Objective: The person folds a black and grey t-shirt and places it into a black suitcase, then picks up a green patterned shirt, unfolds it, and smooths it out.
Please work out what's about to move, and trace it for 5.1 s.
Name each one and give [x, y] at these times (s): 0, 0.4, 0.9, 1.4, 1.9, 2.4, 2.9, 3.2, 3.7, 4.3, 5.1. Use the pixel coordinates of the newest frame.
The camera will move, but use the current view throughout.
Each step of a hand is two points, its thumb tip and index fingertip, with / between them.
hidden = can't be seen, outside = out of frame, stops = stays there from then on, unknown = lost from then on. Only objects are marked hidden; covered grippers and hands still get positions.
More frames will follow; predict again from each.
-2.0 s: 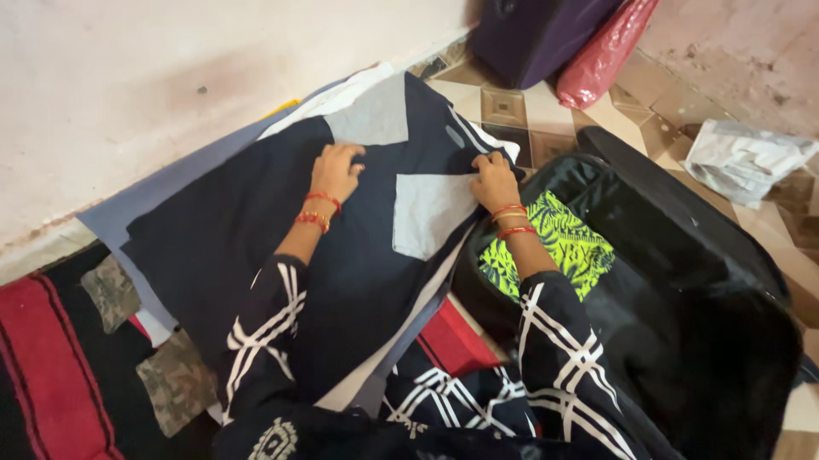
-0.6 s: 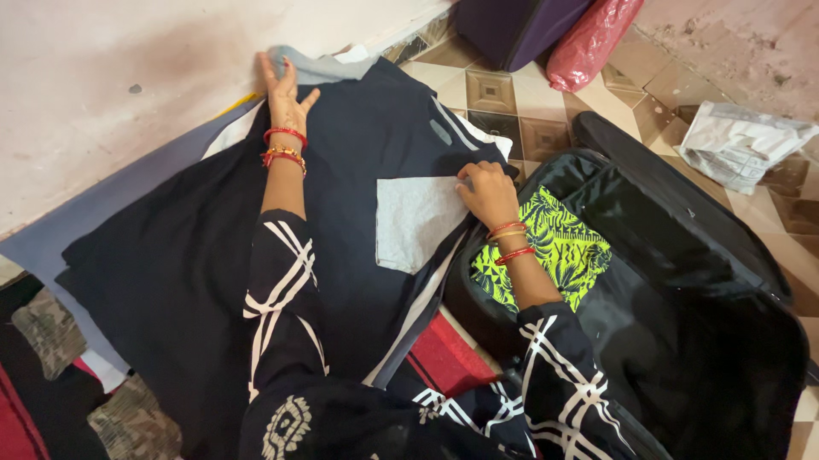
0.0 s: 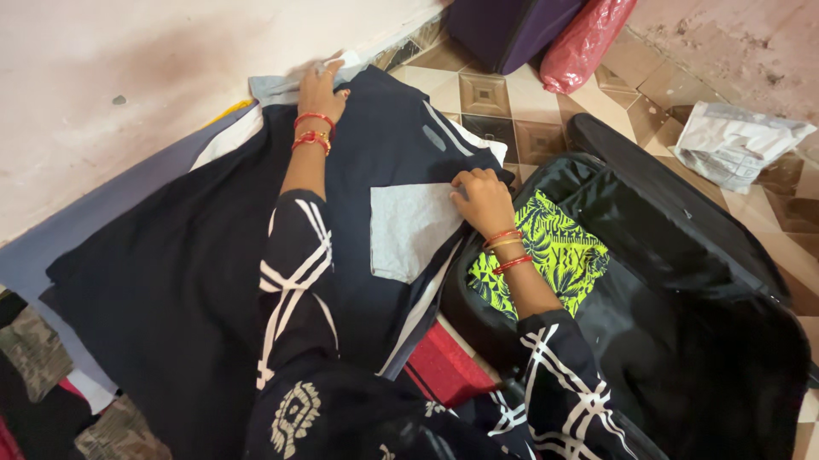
black and grey t-shirt: [301, 249] [299, 247] [300, 248] [304, 248] [305, 248] [306, 246] [315, 243] [320, 247] [311, 230] [310, 228] [286, 252]
left hand: [347, 93]/[341, 60] [341, 88]/[335, 71] [337, 75]/[331, 58] [290, 97]/[273, 85] [278, 104]/[295, 90] [291, 116]/[281, 99] [294, 134]/[287, 127] [289, 155]/[295, 144] [258, 147]/[267, 120] [154, 230]/[129, 217] [105, 243]/[64, 233]
right hand: [453, 196]/[458, 187] [455, 194]/[458, 185] [458, 194]/[460, 187] [457, 192]/[460, 184] [459, 192]/[461, 185] [464, 190]/[464, 180] [391, 113]/[392, 81] [375, 117]/[368, 82] [356, 100]/[360, 39] [487, 141]/[493, 127] [475, 169]/[483, 152]

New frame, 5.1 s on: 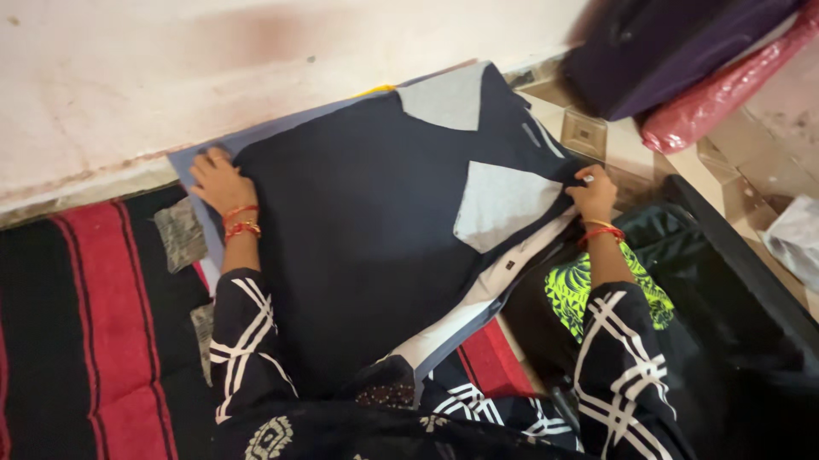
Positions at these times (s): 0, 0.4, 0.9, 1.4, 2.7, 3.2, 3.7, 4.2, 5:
black and grey t-shirt: [377, 217] [383, 221] [379, 204] [384, 205] [380, 207] [385, 213] [385, 213] [387, 216] [398, 208]
left hand: [237, 169]/[213, 152] [229, 191]/[210, 179] [418, 307]/[416, 288] [426, 321]/[445, 312] [483, 323]/[511, 295] [478, 325]/[494, 315] [464, 277]/[465, 270] [217, 193]/[201, 182] [229, 189]/[218, 190]
right hand: [566, 187]/[580, 174] [585, 185]/[580, 175] [589, 188]/[584, 175] [598, 185]/[595, 172] [599, 180]/[610, 175] [580, 194]/[582, 190] [573, 192]/[575, 190] [579, 192]/[577, 189] [361, 308]/[352, 283]

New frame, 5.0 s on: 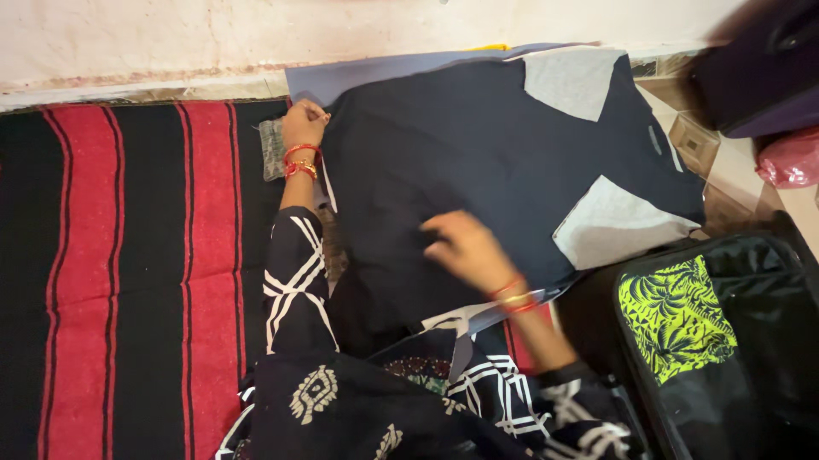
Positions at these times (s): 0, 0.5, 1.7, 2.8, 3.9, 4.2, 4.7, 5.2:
black and grey t-shirt: [476, 176] [463, 175] [468, 194] [469, 191] [462, 203] [460, 193] [471, 181] [471, 181]
left hand: [329, 118]/[319, 115] [316, 89]/[300, 78] [412, 142]/[402, 104] [345, 102]/[296, 71] [419, 158]/[402, 117] [469, 286]/[503, 241] [486, 305]/[521, 276] [494, 294]/[527, 271]
right hand: [431, 252]/[429, 227] [365, 354]/[357, 311] [395, 308]/[407, 263] [415, 309]/[422, 274] [437, 305]/[447, 273] [463, 321]/[474, 288] [484, 337]/[492, 306] [671, 367]/[683, 356]

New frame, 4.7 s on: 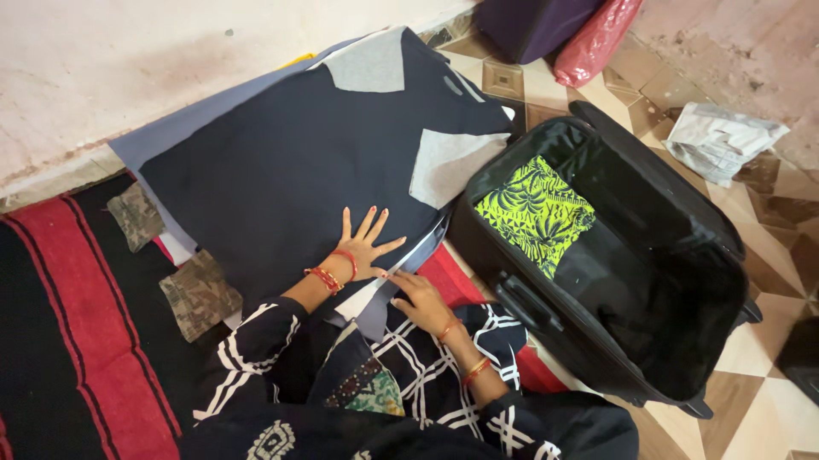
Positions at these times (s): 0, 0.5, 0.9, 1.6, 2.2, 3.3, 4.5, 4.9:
green patterned shirt: [535, 213] [535, 213] [535, 213] [542, 205] [533, 209] [534, 199] [548, 238] [549, 240]
left hand: [387, 277]/[404, 240] [392, 266]/[409, 234] [466, 219]/[462, 217] [524, 230]/[520, 234] [513, 231]/[517, 233] [520, 236]/[513, 232] [532, 257]/[532, 240] [537, 260]/[557, 225]
right hand: [394, 303]/[388, 275] [524, 250]/[527, 237] [529, 254]/[531, 262] [525, 256]/[531, 268] [535, 245]/[538, 238] [534, 245]/[534, 231] [581, 245]/[590, 244] [564, 255]/[576, 259]

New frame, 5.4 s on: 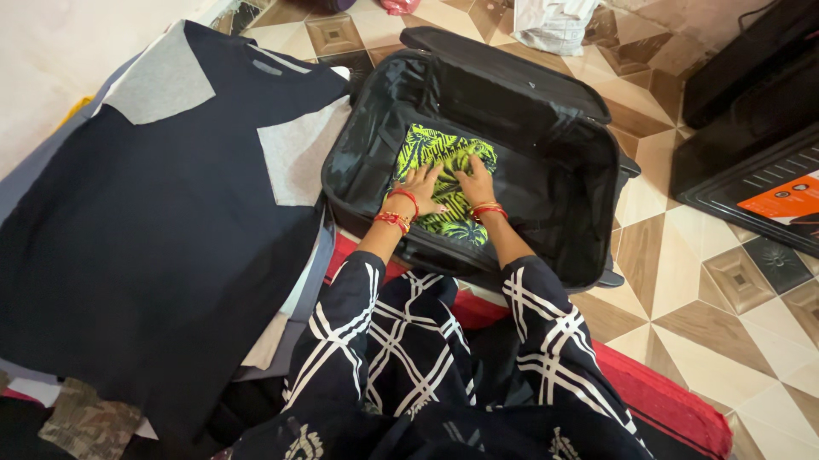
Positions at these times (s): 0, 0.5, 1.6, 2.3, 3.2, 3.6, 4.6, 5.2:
green patterned shirt: [448, 181] [443, 184] [447, 184] [442, 180] [445, 184] [447, 183] [450, 179] [468, 187]
left hand: [445, 212]/[441, 164] [445, 202]/[445, 148] [421, 176]/[435, 144] [442, 188]/[425, 146] [418, 181]/[412, 151] [417, 181]/[413, 149] [413, 180]/[412, 146] [407, 164]/[409, 142]
right hand: [457, 171]/[465, 158] [447, 172]/[439, 154] [467, 173]/[480, 164] [449, 155]/[451, 139] [468, 179]/[479, 168] [466, 189]/[486, 187] [482, 183]/[485, 152] [524, 203]/[546, 183]

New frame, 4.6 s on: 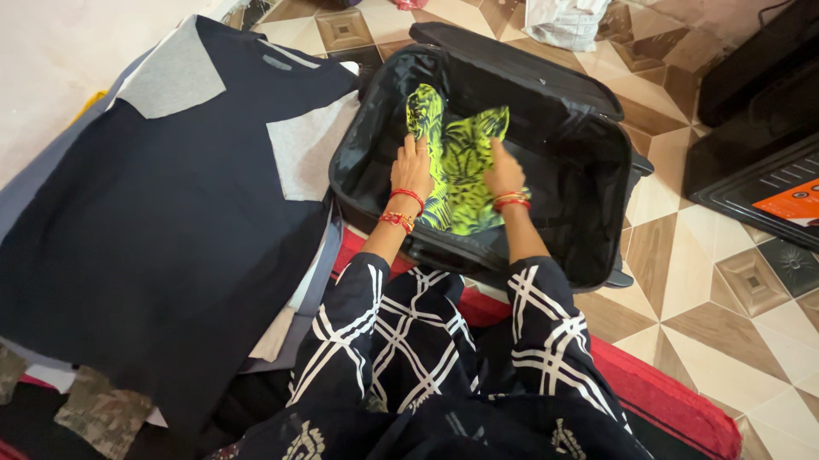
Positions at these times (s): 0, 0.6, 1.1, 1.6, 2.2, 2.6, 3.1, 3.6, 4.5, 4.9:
green patterned shirt: [461, 171] [478, 179] [475, 181] stops
left hand: [423, 172]/[423, 138] [417, 156]/[419, 134] [424, 174]/[417, 141] [429, 179]/[422, 152] [425, 179]/[422, 159] [424, 179]/[420, 161] [424, 194]/[411, 181] [435, 197]/[411, 174] [439, 155]/[439, 128] [443, 172]/[463, 134]
right hand: [492, 176]/[496, 144] [535, 196]/[558, 177] [448, 203]/[451, 180] [440, 218]/[426, 192] [424, 214]/[423, 211] [440, 215]/[446, 194] [456, 223]/[444, 192] [470, 163]/[467, 163] [450, 185]/[457, 153] [452, 176]/[457, 156]

